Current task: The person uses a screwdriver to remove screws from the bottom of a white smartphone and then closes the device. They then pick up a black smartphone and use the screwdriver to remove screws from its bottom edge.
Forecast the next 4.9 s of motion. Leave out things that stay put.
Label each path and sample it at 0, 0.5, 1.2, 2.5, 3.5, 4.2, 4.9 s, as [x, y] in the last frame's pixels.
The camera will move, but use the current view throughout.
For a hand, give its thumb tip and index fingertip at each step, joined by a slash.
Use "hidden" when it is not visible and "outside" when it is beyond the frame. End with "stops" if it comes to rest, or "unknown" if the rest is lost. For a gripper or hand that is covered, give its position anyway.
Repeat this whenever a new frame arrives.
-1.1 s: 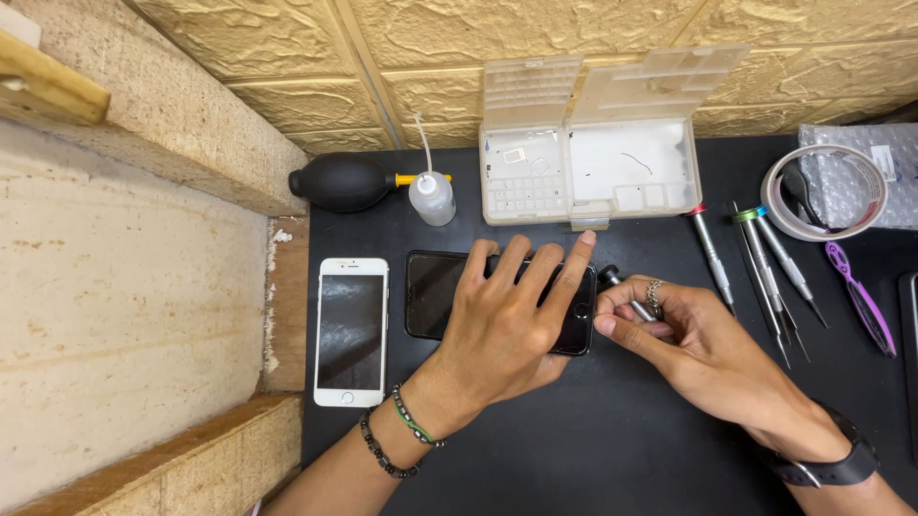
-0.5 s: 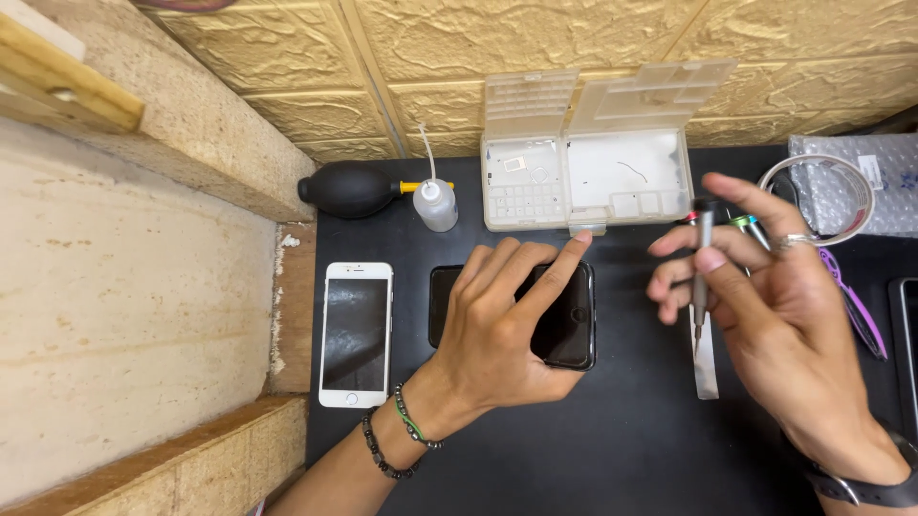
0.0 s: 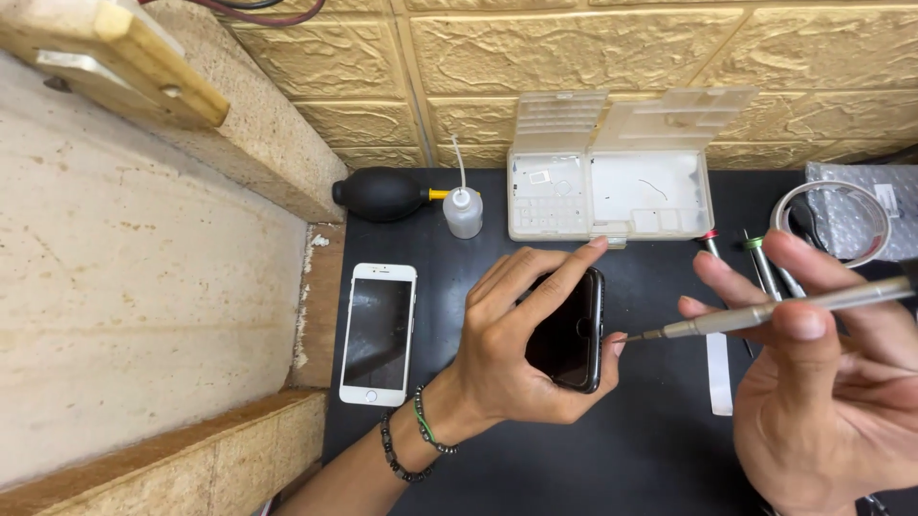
black smartphone: [539, 324] [543, 324] [544, 324] [542, 322] [529, 319] [515, 309] [513, 308]
silver screwdriver with black cap: [775, 311] [764, 314] [768, 313] [776, 334] [702, 281] [676, 318] [659, 315]
left hand: [618, 334]/[601, 244] [618, 337]/[603, 246] [622, 337]/[605, 246] [620, 336]/[602, 242] [617, 315]/[602, 239] [561, 309]/[600, 239] [560, 311]/[596, 242]
right hand: [810, 302]/[789, 266] [798, 303]/[781, 268] [795, 305]/[778, 262] [688, 329]/[708, 326] [694, 295]/[676, 251] [622, 329]/[616, 332] [618, 330]/[656, 358]

